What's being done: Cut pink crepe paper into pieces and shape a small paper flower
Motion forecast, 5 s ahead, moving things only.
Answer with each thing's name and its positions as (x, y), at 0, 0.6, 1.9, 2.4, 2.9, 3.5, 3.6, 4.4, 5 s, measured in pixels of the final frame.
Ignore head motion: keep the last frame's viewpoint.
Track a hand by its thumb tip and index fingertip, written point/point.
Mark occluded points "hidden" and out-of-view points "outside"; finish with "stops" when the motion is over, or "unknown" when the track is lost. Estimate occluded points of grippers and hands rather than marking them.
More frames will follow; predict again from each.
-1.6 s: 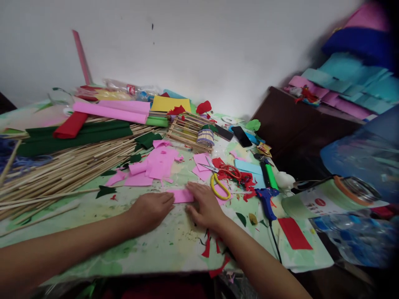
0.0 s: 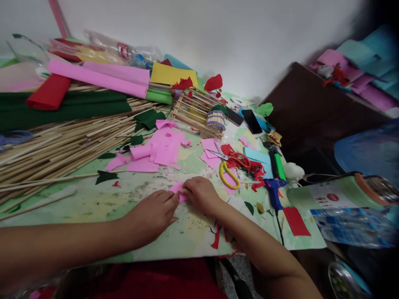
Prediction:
small pink crepe paper strip: (178, 191) (178, 191) (180, 190) (188, 193) (186, 208) (196, 187) (193, 184) (185, 186) (185, 187)
left hand: (179, 214)/(182, 204) (176, 219)/(179, 205) (179, 215)/(181, 204) (188, 195)/(180, 198) (194, 203)/(178, 208) (187, 186)/(177, 199) (182, 183)/(180, 189) (181, 212)/(185, 195) (180, 209)/(184, 195)
right hand: (179, 189)/(186, 194) (182, 197)/(187, 197) (185, 186)/(188, 192) (191, 181)/(191, 186) (189, 186)/(192, 195) (206, 171)/(207, 181) (199, 179)/(201, 180) (188, 186)/(194, 191) (189, 182)/(192, 187)

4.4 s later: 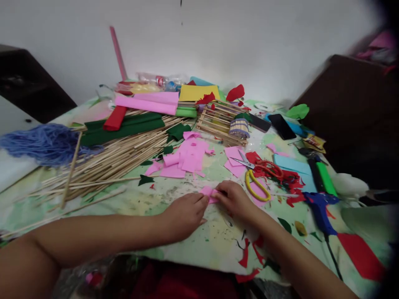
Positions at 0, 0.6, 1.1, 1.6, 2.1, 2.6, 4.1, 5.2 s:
left hand: (206, 220)/(209, 203) (205, 216)/(209, 203) (203, 213)/(210, 204) (203, 211)/(206, 209) (203, 211)/(206, 212) (202, 212)/(206, 207) (200, 212)/(209, 205) (207, 198)/(205, 197)
right hand: (213, 195)/(218, 200) (213, 190)/(216, 196) (210, 188)/(211, 190) (209, 186)/(210, 189) (209, 186)/(210, 188) (207, 187)/(210, 186) (211, 197)/(212, 170) (212, 201)/(211, 196)

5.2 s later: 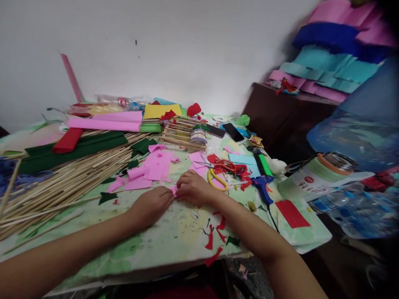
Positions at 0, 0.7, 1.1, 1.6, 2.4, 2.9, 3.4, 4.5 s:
left hand: (172, 198)/(172, 199) (160, 191)/(167, 191) (170, 198)/(179, 198) (175, 210)/(178, 202) (174, 215)/(177, 205) (175, 215)/(177, 204) (174, 214)/(179, 203) (174, 212)/(180, 203)
right hand: (177, 200)/(177, 196) (184, 184)/(185, 182) (183, 198)/(184, 199) (184, 202)/(182, 202) (181, 193)/(187, 194) (182, 193)/(186, 194) (182, 193)/(187, 194) (186, 185)/(186, 184)

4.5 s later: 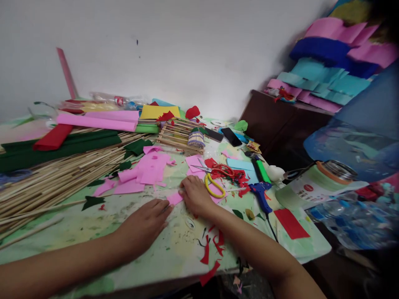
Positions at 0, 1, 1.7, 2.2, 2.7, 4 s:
left hand: (167, 220)/(174, 209) (166, 218)/(175, 209) (170, 197)/(172, 199) (170, 204)/(169, 207) (168, 212)/(171, 207) (169, 210)/(171, 207)
right hand: (182, 191)/(182, 189) (177, 202)/(177, 194) (181, 195)/(181, 193) (180, 200)/(178, 202) (178, 200)/(177, 200) (175, 193)/(179, 195)

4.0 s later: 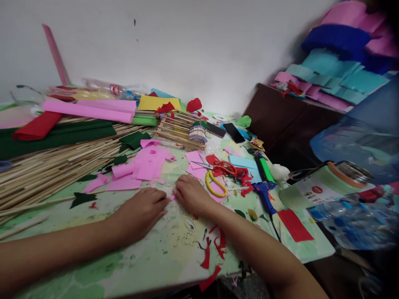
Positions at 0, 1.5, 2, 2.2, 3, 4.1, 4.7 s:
small pink crepe paper strip: (173, 197) (179, 189) (179, 187) (178, 189) (158, 168) stops
left hand: (167, 210)/(170, 206) (173, 195)/(171, 199) (175, 191)/(177, 190) (177, 194)/(176, 194) (159, 172)/(157, 171) stops
right hand: (174, 191)/(178, 193) (184, 184)/(178, 184) (180, 189)/(180, 191) (180, 190)/(179, 191) (212, 177)/(213, 175) (215, 182)/(219, 167) (212, 173)/(221, 167)

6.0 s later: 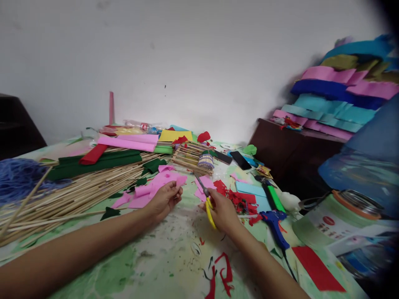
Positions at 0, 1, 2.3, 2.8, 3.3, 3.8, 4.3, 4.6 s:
small pink crepe paper strip: (180, 182) (179, 182) (186, 188) (184, 187) (181, 189) (178, 195) (181, 187) (182, 192)
scissors with yellow and red handles: (208, 198) (202, 207) (201, 210) (201, 210) (201, 208) (207, 200) (201, 206) (200, 208)
left hand: (181, 187)/(177, 186) (181, 186)/(177, 184) (187, 191)/(188, 193) (186, 191)/(185, 193) (184, 193)/(182, 196) (179, 198)/(180, 194) (184, 192)/(182, 189) (187, 196)/(187, 193)
right hand: (203, 203)/(205, 193) (193, 216)/(199, 197) (193, 216)/(200, 212) (192, 216)/(200, 215) (193, 214)/(201, 214) (202, 205)/(207, 192) (194, 216)/(198, 195) (193, 218)/(197, 199)

